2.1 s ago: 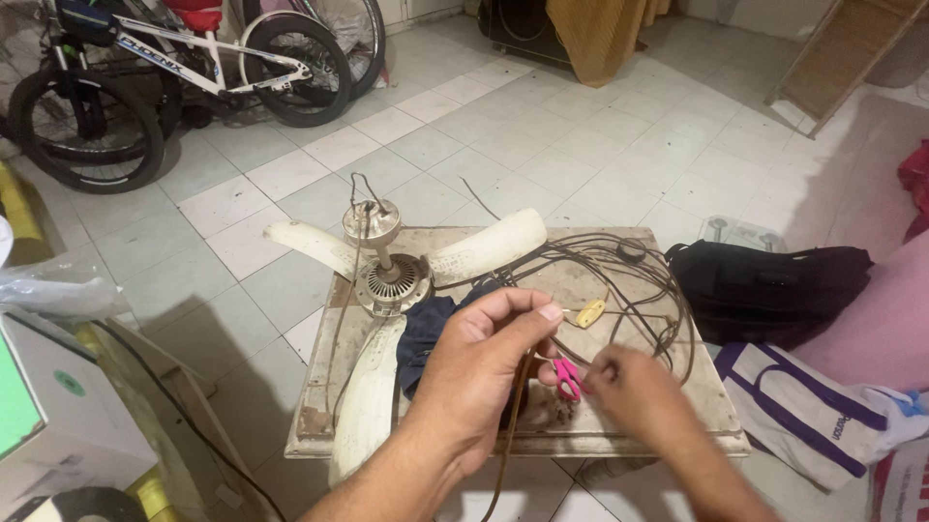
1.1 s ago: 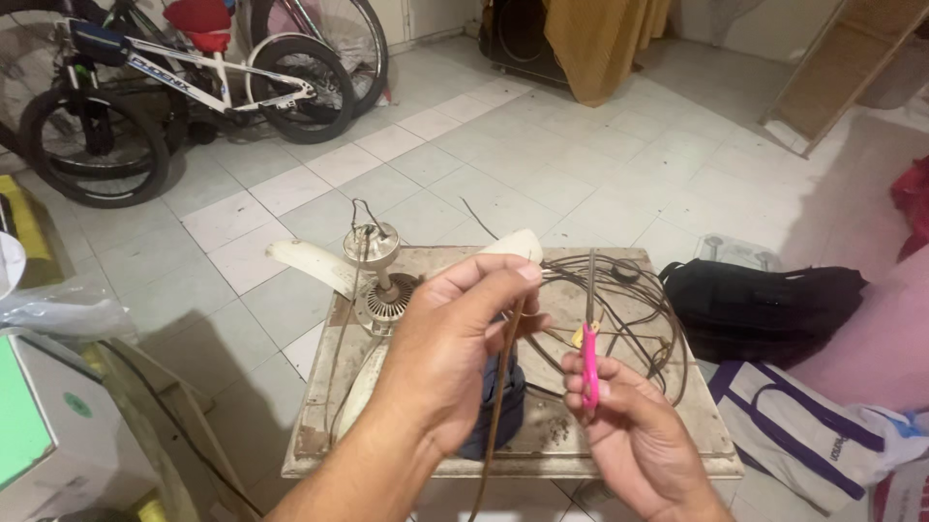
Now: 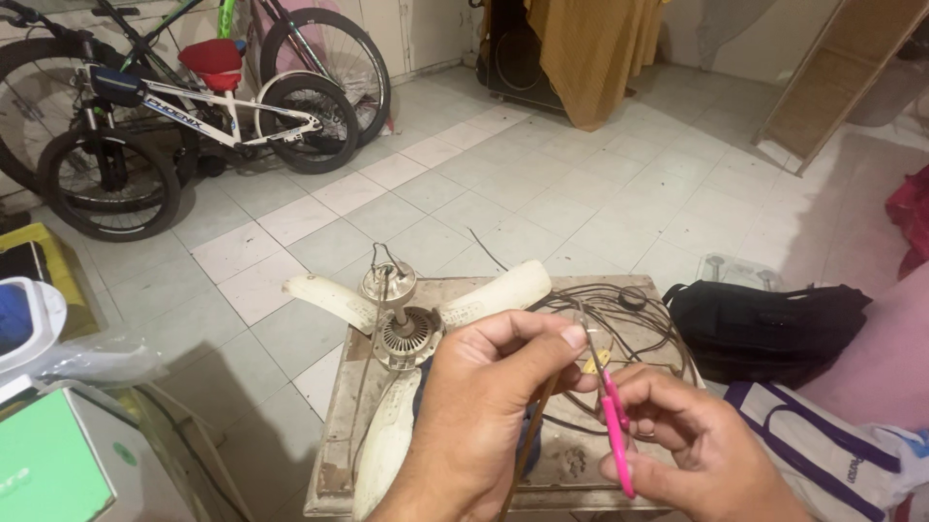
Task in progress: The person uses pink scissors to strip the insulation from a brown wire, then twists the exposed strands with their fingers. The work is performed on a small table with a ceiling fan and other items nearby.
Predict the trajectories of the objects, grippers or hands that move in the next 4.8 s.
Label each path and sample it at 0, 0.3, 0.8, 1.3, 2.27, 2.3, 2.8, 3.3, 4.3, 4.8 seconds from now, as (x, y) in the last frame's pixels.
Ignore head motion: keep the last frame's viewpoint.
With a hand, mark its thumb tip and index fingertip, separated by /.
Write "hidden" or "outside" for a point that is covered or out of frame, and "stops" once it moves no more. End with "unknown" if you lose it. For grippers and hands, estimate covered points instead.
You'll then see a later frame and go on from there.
pink-handled scissors: (608, 394) (606, 391) (589, 376) (587, 380) (597, 392) (596, 392) (578, 390) (605, 379) (607, 396) (605, 396)
brown wire: (540, 406) (547, 405) (537, 390) (553, 361) (560, 368) (559, 368) (545, 362) (582, 352) (568, 350) (569, 353)
left hand: (570, 336)/(581, 334) (575, 341)/(582, 346) (550, 324)/(566, 334) (559, 336)/(571, 343) (573, 339)/(578, 343) (573, 339)/(579, 342) (558, 336)/(561, 339) (579, 344)/(589, 350) (581, 347)/(587, 334) (579, 347)/(585, 334)
right hand: (618, 470)/(606, 410) (601, 456)/(598, 409) (572, 434)/(570, 398) (565, 452)/(578, 404) (577, 459)/(593, 434) (576, 459)/(589, 432) (554, 454)/(568, 414) (579, 434)/(573, 420) (589, 466)/(604, 427) (586, 465)/(602, 443)

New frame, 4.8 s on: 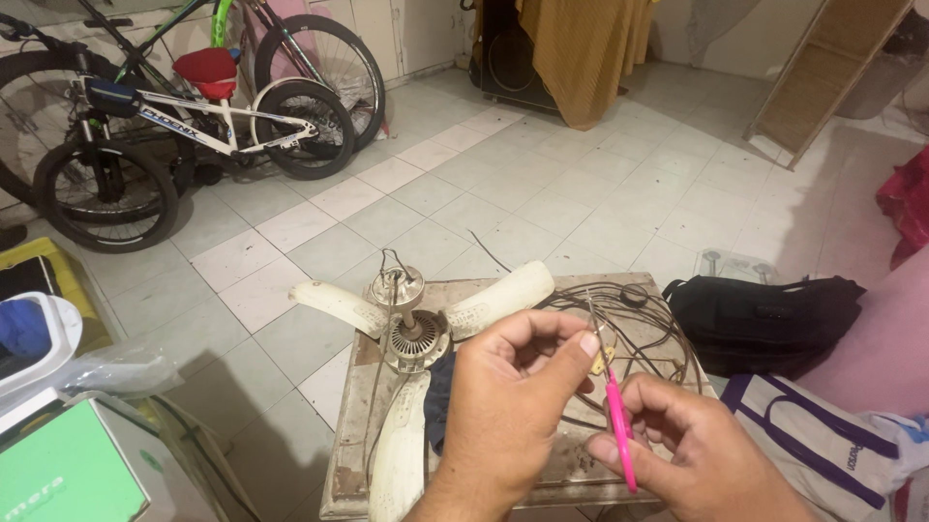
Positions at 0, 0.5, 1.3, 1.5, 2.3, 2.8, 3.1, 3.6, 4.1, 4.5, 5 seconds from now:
pink-handled scissors: (611, 389) (609, 395) (622, 396) (624, 398) (664, 282) (675, 275) (655, 281) (644, 276) (656, 386) (638, 380) (625, 381)
brown wire: (579, 347) (575, 348) (601, 355) (602, 356) (600, 343) (602, 343) (600, 345) (577, 369) (581, 347) (557, 364) (553, 368)
left hand: (590, 340)/(594, 329) (586, 340)/(593, 338) (608, 351)/(611, 348) (608, 352)/(611, 350) (602, 350)/(605, 333) (607, 354)/(604, 336) (605, 348)/(609, 339) (608, 365)/(609, 365) (592, 343)/(600, 355) (591, 356)/(591, 360) (585, 358)/(585, 362)
right hand: (594, 454)/(609, 433) (591, 457)/(593, 447) (601, 466)/(608, 437) (606, 474)/(614, 445) (657, 327)/(632, 324) (660, 321)/(641, 314) (643, 332)/(626, 325) (630, 334)/(619, 342) (662, 459)/(654, 421) (649, 462)/(655, 420) (644, 452)/(653, 427)

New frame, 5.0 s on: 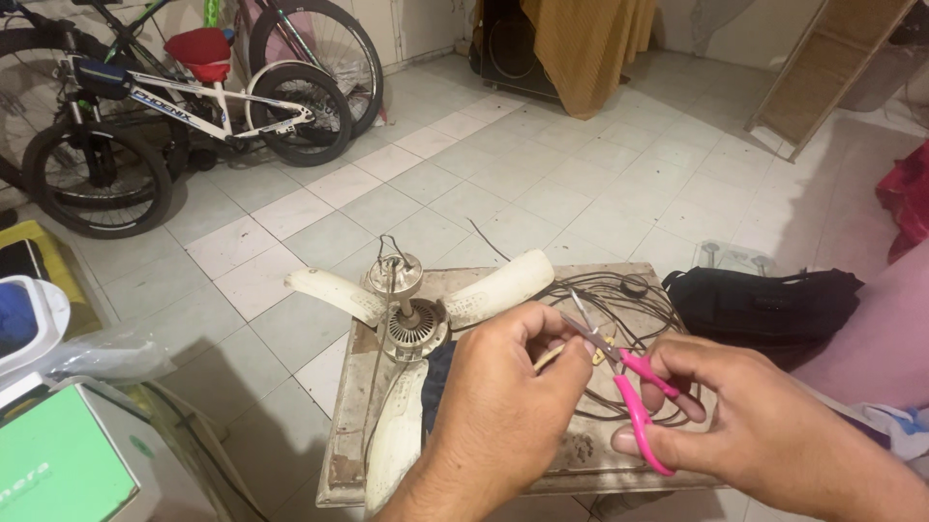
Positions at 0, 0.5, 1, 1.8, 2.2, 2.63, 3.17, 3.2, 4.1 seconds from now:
pink-handled scissors: (624, 370) (621, 379) (632, 385) (553, 369) (552, 376) (557, 391) (560, 401) stops
brown wire: (552, 355) (547, 352) (549, 350) (500, 314) (479, 299) (481, 296) (510, 307) (511, 308) (529, 331)
left hand: (586, 345)/(585, 349) (590, 351)/(581, 356) (583, 349)/(577, 349) (531, 303)/(534, 307) (510, 276)/(513, 284) (506, 281)/(514, 286) (531, 296)/(533, 307) (534, 298)/(535, 310) (564, 320)/(553, 330)
right hand: (643, 441)/(651, 416) (635, 444)/(646, 446) (624, 452)/(619, 454) (554, 386)/(572, 394) (550, 399)/(577, 406) (567, 382)/(570, 386) (550, 304)/(539, 286) (548, 306)/(538, 289) (573, 325)/(575, 310)

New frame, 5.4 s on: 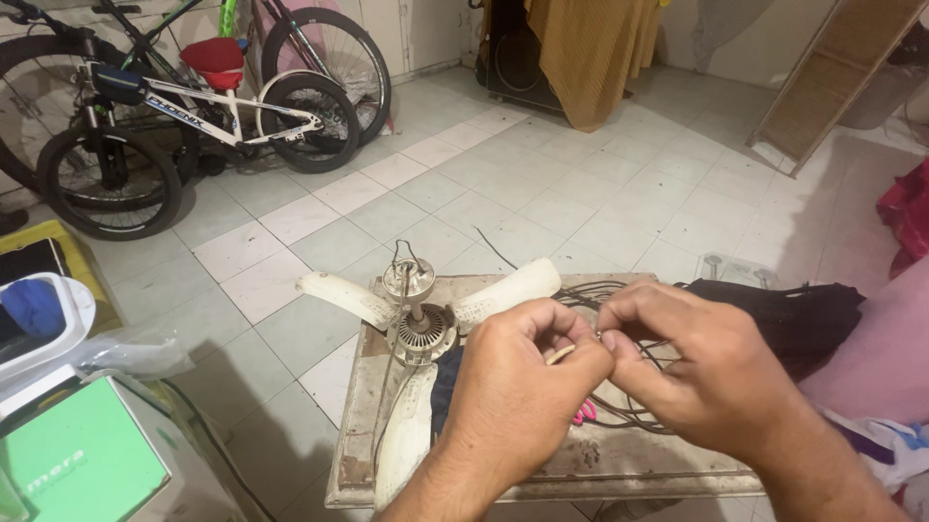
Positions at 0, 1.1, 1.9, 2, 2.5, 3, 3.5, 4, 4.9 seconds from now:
brown wire: (565, 351) (555, 334) (565, 344) (575, 337) (587, 331) (603, 323) (602, 334) (593, 323) (584, 345)
left hand: (605, 345)/(592, 362) (587, 321)/(586, 338) (595, 339)/(588, 343) (601, 334)/(591, 327) (599, 337)/(583, 295) (604, 331)/(613, 332) (599, 334)/(609, 337) (593, 324)/(602, 324) (608, 334)/(612, 335)
right hand: (605, 348)/(606, 325) (668, 291)/(668, 285) (625, 344)/(608, 316) (624, 333)/(612, 316) (619, 354)/(604, 291) (641, 320)/(627, 307) (627, 327)/(619, 311) (632, 358)/(632, 332) (627, 333)/(632, 325)

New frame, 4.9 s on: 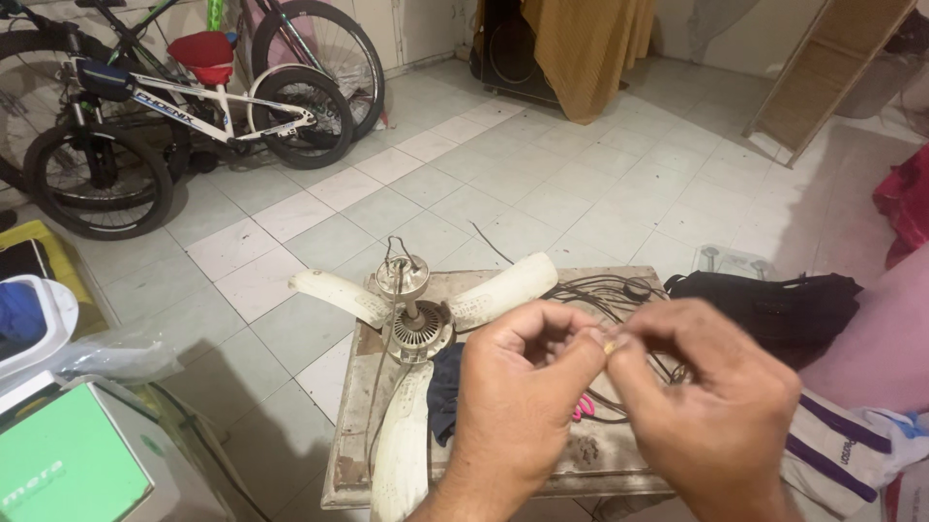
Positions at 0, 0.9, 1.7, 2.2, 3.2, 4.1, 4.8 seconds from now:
brown wire: (581, 342) (597, 342) (559, 336) (571, 340) (613, 336) (630, 342) (627, 350)
left hand: (605, 331)/(609, 331) (604, 341)/(608, 347) (593, 329)/(600, 334) (601, 332)/(608, 335) (610, 334)/(628, 343) (636, 346)/(647, 346) (635, 356)/(642, 351)
right hand: (625, 329)/(629, 321) (627, 354)/(617, 333) (663, 347)/(666, 299) (619, 360)/(628, 315) (650, 342)/(636, 326) (668, 350)/(665, 337) (669, 366)/(655, 315)

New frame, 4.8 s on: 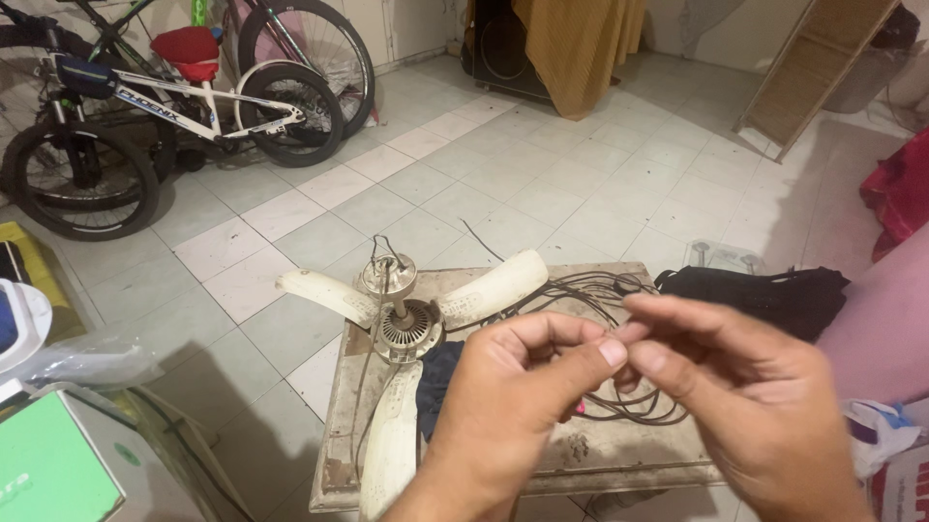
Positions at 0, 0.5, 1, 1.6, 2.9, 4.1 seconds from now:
brown wire: (610, 345) (615, 348) (625, 359) (623, 355) (605, 387) (638, 360)
left hand: (616, 352)/(624, 346) (623, 360)/(629, 356) (636, 368)/(637, 369) (628, 363)/(633, 366) (651, 385)/(654, 395) (639, 370)/(652, 370)
right hand: (652, 361)/(639, 309) (656, 385)/(645, 339) (662, 378)/(659, 356) (669, 394)/(651, 341) (686, 404)/(676, 355) (687, 364)/(684, 338)

